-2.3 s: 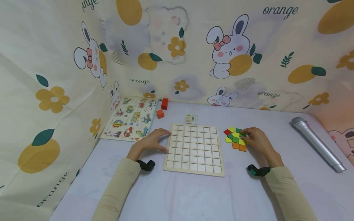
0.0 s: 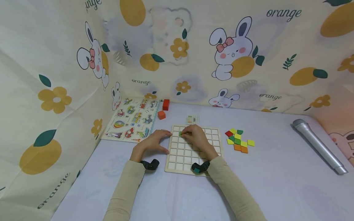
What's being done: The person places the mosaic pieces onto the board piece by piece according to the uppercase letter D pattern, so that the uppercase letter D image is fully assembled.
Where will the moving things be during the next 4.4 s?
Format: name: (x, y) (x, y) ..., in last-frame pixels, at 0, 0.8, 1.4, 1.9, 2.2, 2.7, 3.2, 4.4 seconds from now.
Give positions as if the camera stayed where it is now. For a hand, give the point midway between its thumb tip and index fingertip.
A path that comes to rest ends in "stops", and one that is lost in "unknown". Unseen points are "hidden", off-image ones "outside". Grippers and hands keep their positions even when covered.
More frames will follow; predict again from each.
light green square tile: (237, 141) (237, 141) (237, 141) (236, 141) (237, 141) (230, 138) (200, 133) (188, 134)
right hand: (185, 135) (205, 130) (235, 135) (239, 141) (240, 142) (232, 137) (204, 133) (192, 136)

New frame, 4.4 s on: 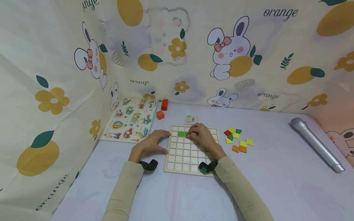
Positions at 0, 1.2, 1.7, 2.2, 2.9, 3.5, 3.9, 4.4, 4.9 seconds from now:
yellow mosaic tile: (236, 136) (236, 136) (236, 136) (224, 132) (194, 135) stops
right hand: (190, 135) (239, 134) (239, 136) (227, 133) (198, 136) (198, 136) (203, 132) (228, 130) (241, 131)

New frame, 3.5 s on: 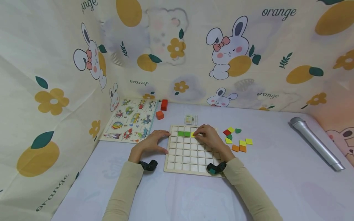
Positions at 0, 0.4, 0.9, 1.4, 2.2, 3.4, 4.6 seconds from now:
dark green quarter-circle tile: (238, 131) (238, 131) (238, 131) (238, 131) (236, 131) (200, 141) (201, 141)
right hand: (198, 136) (202, 132) (228, 129) (241, 130) (238, 131) (203, 142) (227, 132)

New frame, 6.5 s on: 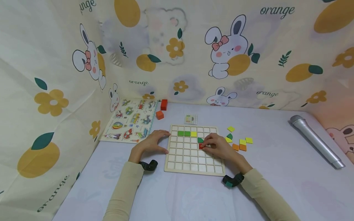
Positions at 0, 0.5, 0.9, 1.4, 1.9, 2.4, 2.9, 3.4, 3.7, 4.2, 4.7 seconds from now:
dark green quarter-circle tile: (230, 136) (230, 136) (230, 136) (230, 135) (229, 136) (208, 147) (201, 153) stops
right hand: (205, 148) (209, 141) (226, 131) (233, 135) (232, 134) (213, 144) (206, 152) (205, 153) (204, 154) (204, 154) (214, 145)

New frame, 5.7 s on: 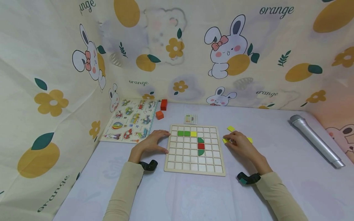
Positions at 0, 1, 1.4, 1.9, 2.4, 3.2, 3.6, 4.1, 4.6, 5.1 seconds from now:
yellow quarter-circle tile: (225, 141) (212, 146) (196, 158) stops
orange square tile: (235, 147) (235, 147) (235, 147) (235, 147) (235, 147) (235, 147) (235, 147) (235, 146) (231, 145) (205, 152)
right hand: (228, 141) (215, 147) (200, 159) (198, 162) (196, 160) (219, 146) (231, 145) (238, 146) (234, 146) (208, 153)

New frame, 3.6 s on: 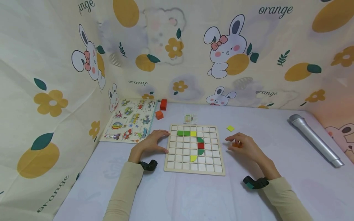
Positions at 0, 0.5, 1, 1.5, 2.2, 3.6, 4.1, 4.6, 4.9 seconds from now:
orange square tile: (235, 145) (235, 146) (231, 145) (205, 152) (186, 159) stops
right hand: (231, 144) (237, 146) (234, 146) (207, 153) (190, 162) (220, 145) (243, 144) (247, 148) (244, 149)

